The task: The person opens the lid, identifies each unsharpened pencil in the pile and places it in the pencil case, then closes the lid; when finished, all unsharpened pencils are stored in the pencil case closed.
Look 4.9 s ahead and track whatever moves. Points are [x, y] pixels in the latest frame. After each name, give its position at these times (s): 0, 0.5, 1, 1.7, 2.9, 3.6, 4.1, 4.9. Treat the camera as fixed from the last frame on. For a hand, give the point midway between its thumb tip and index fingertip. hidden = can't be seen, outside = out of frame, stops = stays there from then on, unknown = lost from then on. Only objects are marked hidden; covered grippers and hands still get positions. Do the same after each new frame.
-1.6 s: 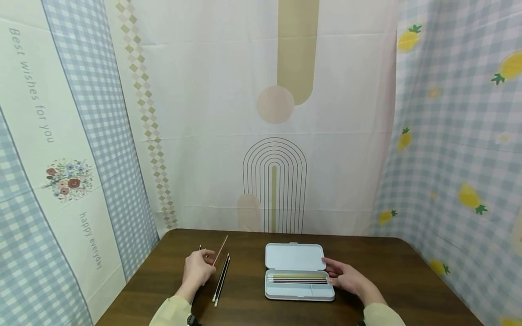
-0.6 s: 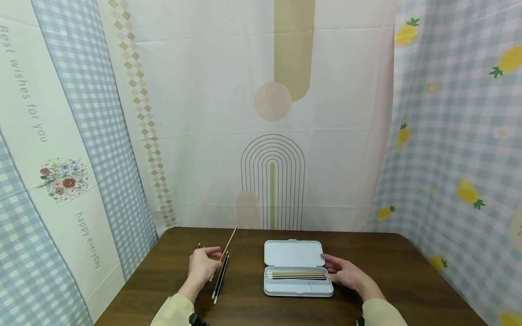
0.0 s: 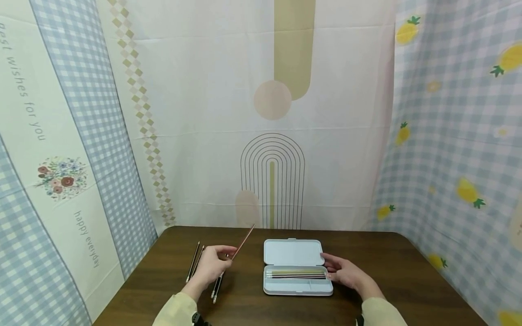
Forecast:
red unsharpened pencil: [237, 252] [263, 253] [284, 263] [300, 272] [300, 276] stops
left hand: [235, 257] [256, 262] [274, 269] [288, 273] [283, 271] [251, 265] [224, 267] [205, 272]

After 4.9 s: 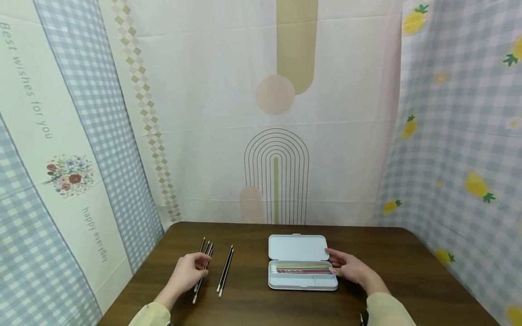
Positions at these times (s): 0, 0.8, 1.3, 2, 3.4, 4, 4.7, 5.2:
left hand: [211, 266] [208, 267] [212, 267] [214, 268] [217, 277] [217, 275] [211, 268] [212, 265]

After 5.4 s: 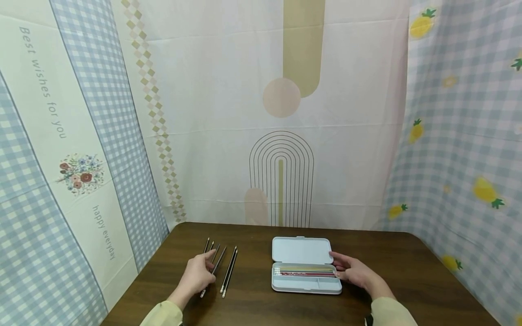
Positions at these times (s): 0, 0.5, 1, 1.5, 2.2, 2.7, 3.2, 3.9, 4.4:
dark green unsharpened pencil: [214, 271] [214, 264] [216, 260] [227, 257] [264, 258] [291, 272] [304, 270] stops
left hand: [215, 264] [214, 260] [218, 259] [228, 263] [260, 263] [283, 274] [292, 270] [300, 267] [298, 270]

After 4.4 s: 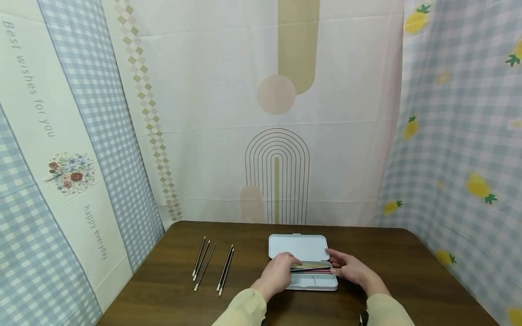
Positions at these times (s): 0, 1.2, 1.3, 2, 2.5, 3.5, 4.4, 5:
left hand: [294, 268] [215, 261] [213, 261] [209, 268] [208, 268] [212, 275] stops

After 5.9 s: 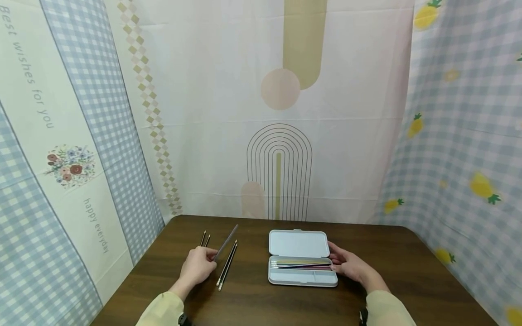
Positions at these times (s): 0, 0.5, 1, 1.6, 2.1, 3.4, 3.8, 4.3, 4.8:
dark blue unsharpened pencil: [221, 250] [224, 244] [227, 246] [241, 245] [271, 251] [295, 254] [301, 256] [303, 259] [303, 264]
left hand: [218, 258] [222, 252] [224, 255] [238, 254] [261, 262] [283, 260] [288, 259] stops

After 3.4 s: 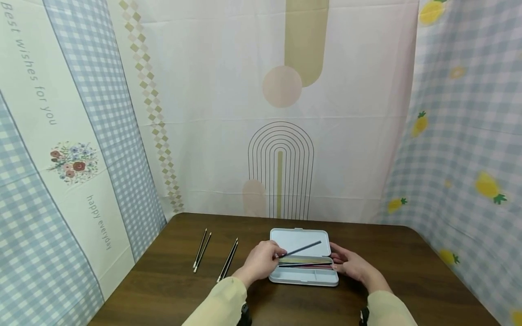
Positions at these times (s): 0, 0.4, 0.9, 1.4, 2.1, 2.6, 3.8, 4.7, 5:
dark blue unsharpened pencil: [296, 252] [303, 253] [304, 257] [304, 261] stops
left hand: [284, 257] [289, 256] [292, 258] [291, 259] [270, 240] [273, 243] [278, 234] [281, 251] [280, 253]

